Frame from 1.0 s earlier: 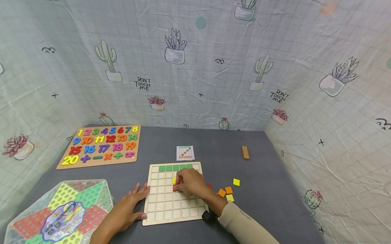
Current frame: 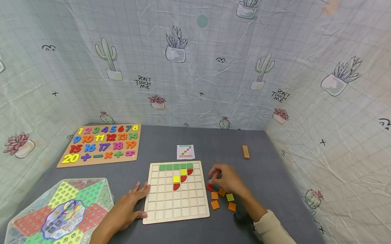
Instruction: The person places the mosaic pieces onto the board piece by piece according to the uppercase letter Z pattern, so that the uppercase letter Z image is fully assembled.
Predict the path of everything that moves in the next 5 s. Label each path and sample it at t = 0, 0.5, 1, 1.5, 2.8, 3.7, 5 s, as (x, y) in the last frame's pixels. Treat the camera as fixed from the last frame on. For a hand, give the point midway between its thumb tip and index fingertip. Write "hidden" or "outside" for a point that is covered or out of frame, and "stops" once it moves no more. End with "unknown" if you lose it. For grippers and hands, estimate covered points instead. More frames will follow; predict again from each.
yellow square tile: (237, 181) (236, 181) (235, 182) (220, 179) (169, 188) stops
red quarter-circle tile: (210, 187) (210, 187) (210, 187) (210, 187) (210, 187) hidden (195, 186)
right hand: (209, 180) (233, 179) (236, 185) (218, 177) (169, 187) (196, 182) (194, 185)

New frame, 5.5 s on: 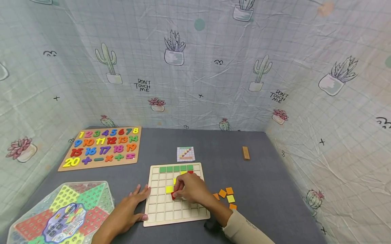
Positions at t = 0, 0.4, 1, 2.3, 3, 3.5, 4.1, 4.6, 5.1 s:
yellow square tile: (231, 199) (231, 199) (231, 199) (231, 199) (227, 200) (220, 203) (192, 195) (167, 197) (161, 199)
right hand: (173, 195) (168, 197) (170, 198) (228, 199) (228, 201) (219, 202) (190, 194) (167, 197) (161, 200)

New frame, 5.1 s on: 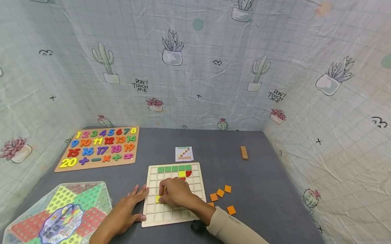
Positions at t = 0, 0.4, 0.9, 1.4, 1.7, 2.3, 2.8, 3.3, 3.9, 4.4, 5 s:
orange square tile: (211, 205) (211, 205) (211, 205) (211, 205) (211, 206) (213, 204) (194, 200) (168, 205) (158, 207) stops
right hand: (159, 200) (163, 198) (194, 194) (209, 205) (209, 209) (210, 206) (192, 200) (168, 205) (158, 207) (176, 202) (211, 200)

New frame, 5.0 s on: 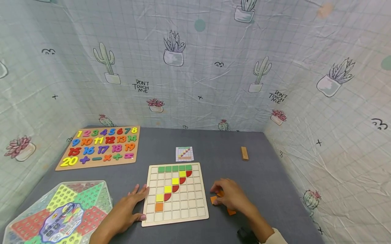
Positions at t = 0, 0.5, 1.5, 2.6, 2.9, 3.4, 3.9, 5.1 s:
orange square tile: (214, 200) (212, 200) (170, 205) stops
orange square tile: (221, 194) (221, 194) (221, 194) (221, 194) (221, 194) (220, 197) (200, 197) (176, 205)
right hand: (211, 200) (210, 201) (171, 205) (198, 198) (215, 196) (218, 198) (199, 197) (179, 201)

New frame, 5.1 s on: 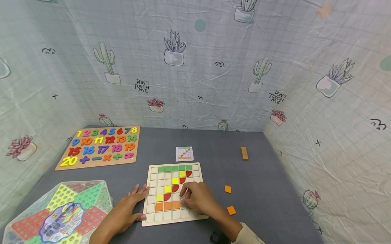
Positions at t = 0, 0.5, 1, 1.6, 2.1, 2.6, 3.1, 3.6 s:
orange square tile: (228, 189) (228, 189) (228, 189) (220, 192) (199, 197) (185, 203) stops
right hand: (179, 201) (209, 189) (230, 187) (221, 193) (198, 197) (185, 204) (188, 204) (221, 207)

